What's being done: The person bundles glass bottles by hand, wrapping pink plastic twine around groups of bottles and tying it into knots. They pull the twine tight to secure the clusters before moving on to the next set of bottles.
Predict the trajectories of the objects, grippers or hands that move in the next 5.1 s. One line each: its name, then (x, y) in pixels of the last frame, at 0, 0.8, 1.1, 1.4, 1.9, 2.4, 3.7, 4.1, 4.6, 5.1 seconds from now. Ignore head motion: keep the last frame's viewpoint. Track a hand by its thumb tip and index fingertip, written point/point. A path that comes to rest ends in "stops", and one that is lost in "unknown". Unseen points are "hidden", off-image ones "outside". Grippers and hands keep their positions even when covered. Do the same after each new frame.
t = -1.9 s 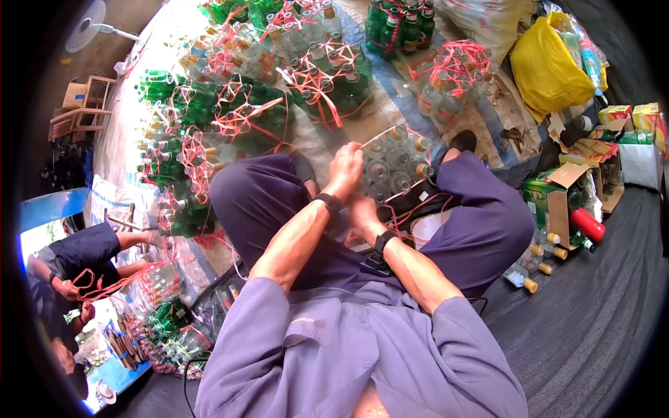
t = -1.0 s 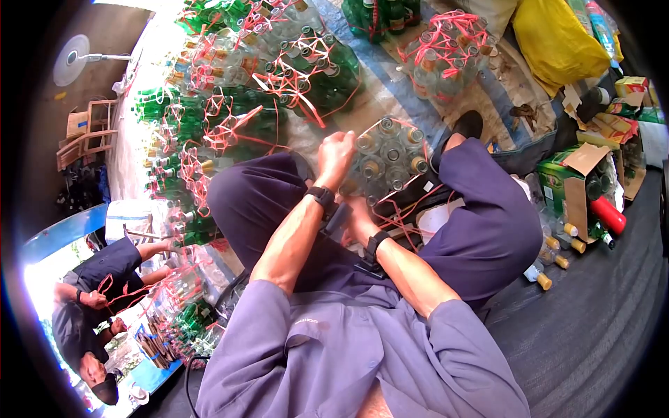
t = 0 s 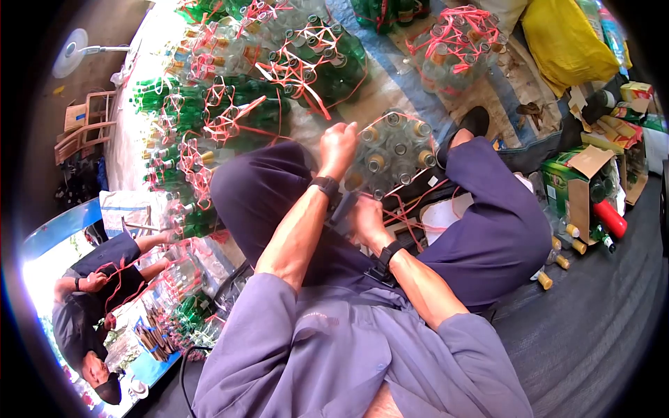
pink plastic twine: (395, 208) (391, 207) (396, 208) (395, 209) (367, 192) (382, 201) (364, 189) (367, 193) (396, 207) (397, 209)
left hand: (354, 122)/(351, 131) (355, 121)/(354, 133) (355, 121)/(354, 133) (354, 122)/(354, 133) (354, 121)/(354, 133) (355, 120)/(355, 133) (350, 182)/(343, 175) (352, 186)/(349, 178) (363, 198)/(362, 191) (358, 196)/(357, 189)
right hand: (352, 195)/(347, 203) (353, 198)/(352, 203) (354, 194)/(358, 202) (354, 197)/(356, 203) (362, 189)/(364, 203) (363, 195)/(361, 204) (366, 184)/(363, 191) (367, 182)/(365, 197) (365, 181)/(363, 189) (366, 178)/(365, 188)

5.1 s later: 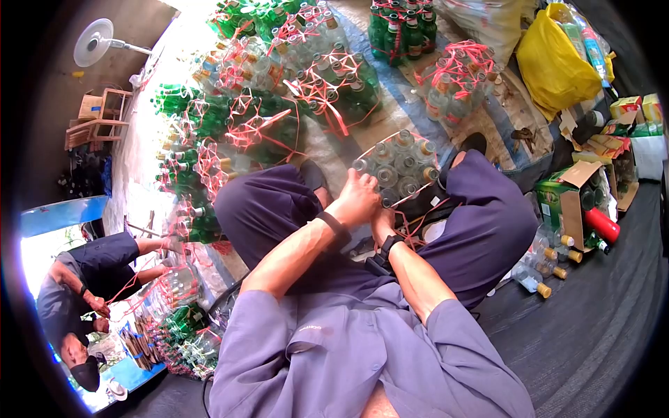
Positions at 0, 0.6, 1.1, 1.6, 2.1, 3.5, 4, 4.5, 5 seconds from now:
pink plastic twine: (403, 220) (403, 219) (401, 217) (372, 199) (376, 201) (381, 205) (375, 203) stops
left hand: (369, 204)/(369, 199) (372, 194)/(368, 189) (379, 192)/(378, 190) (368, 214)/(372, 208) (368, 219)/(373, 213) (383, 202)/(386, 203) (376, 199)/(378, 203) stops
right hand: (375, 193)/(373, 204) (367, 192)/(365, 198) (371, 199)/(367, 201) (377, 194)/(371, 203) (379, 198)/(376, 213) (373, 221)/(382, 224) (374, 188)/(371, 181) (372, 193)/(360, 179) (374, 195)/(362, 175)

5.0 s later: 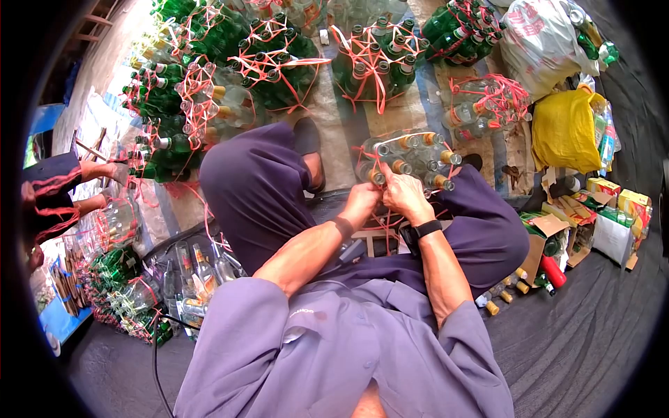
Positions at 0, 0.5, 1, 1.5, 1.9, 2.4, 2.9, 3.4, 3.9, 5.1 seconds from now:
left hand: (382, 188)/(385, 189) (381, 190)/(388, 187) (379, 193)/(381, 199) (378, 195)/(379, 198) (383, 190)/(384, 196) (386, 192)/(387, 197) (382, 190)/(384, 199) (370, 197)/(369, 198) (374, 220)/(367, 223) (381, 206)/(397, 188)
right hand: (391, 186)/(384, 161) (387, 189)/(381, 162) (392, 179)/(397, 155) (400, 170)/(407, 156) (406, 174)/(411, 160) (415, 173)/(417, 168) (412, 161)/(414, 165) (413, 163)/(418, 166) (413, 168)/(411, 160) (369, 199)/(366, 202)

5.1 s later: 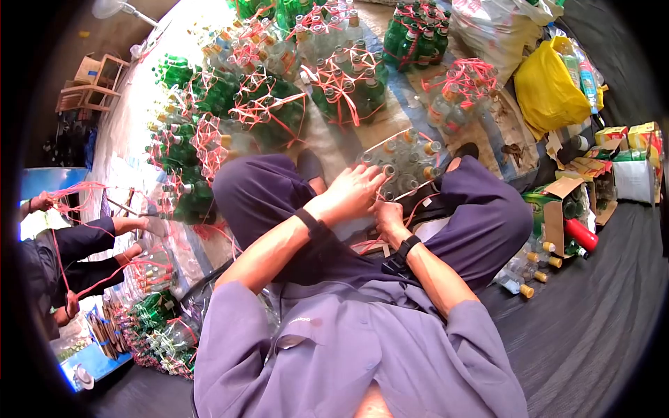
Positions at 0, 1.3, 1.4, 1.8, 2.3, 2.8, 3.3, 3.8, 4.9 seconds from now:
pink plastic twine: (380, 200) (398, 207) (398, 206) (387, 203) (388, 203) (387, 201) (401, 195) (400, 202) (398, 204)
left hand: (366, 199)/(379, 181) (374, 181)/(396, 156) (375, 180)/(395, 157) (384, 179)/(395, 158) (382, 175)/(398, 159) (380, 176)/(397, 159) (381, 176)/(397, 159) (381, 182)/(391, 161) (398, 192)/(401, 181)
right hand: (371, 207)/(370, 210) (370, 218)/(374, 220) (371, 218)/(375, 220) (367, 221)/(372, 222) (367, 220)/(371, 224) (377, 218)/(380, 225) (418, 188)/(416, 195) (408, 192)/(409, 197) (395, 188)/(396, 193)

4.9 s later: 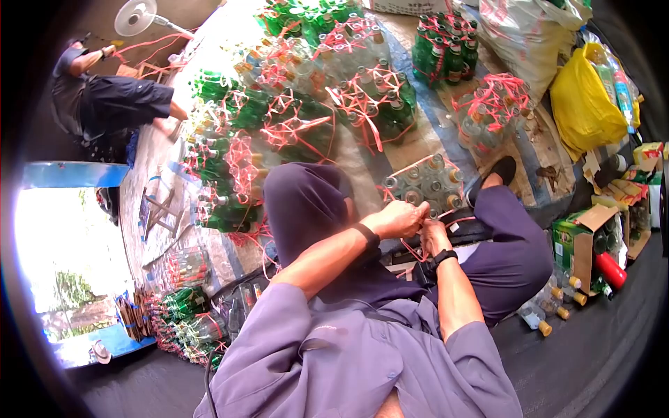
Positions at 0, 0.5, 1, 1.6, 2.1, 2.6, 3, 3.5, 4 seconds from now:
left hand: (416, 222)/(420, 211) (418, 220)/(421, 209) (422, 219)/(421, 210) (422, 219)/(419, 214) (420, 219)/(419, 212) (417, 220)/(416, 210) (413, 218)/(410, 209) (416, 215)/(413, 202) (411, 213)/(411, 201)

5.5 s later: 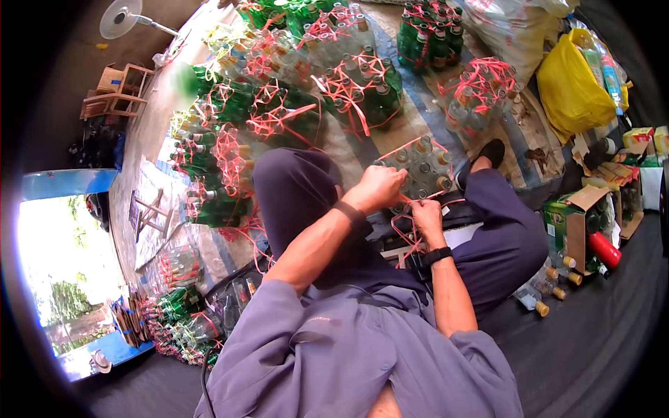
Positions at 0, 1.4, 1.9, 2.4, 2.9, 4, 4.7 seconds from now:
pink plastic twine: (403, 208) (406, 207) (408, 207) (410, 211) stops
left hand: (396, 188)/(396, 179) (399, 167)/(403, 169) (396, 170)/(399, 170) (403, 185)/(409, 165) (411, 202)/(404, 164) (405, 191)/(402, 167) (406, 190)/(403, 171)
right hand: (413, 199)/(414, 206) (412, 196)/(413, 205) (414, 196)/(416, 202) (421, 204)/(422, 212) (421, 200)/(425, 211) (426, 206)/(432, 213) (425, 191)/(431, 195)

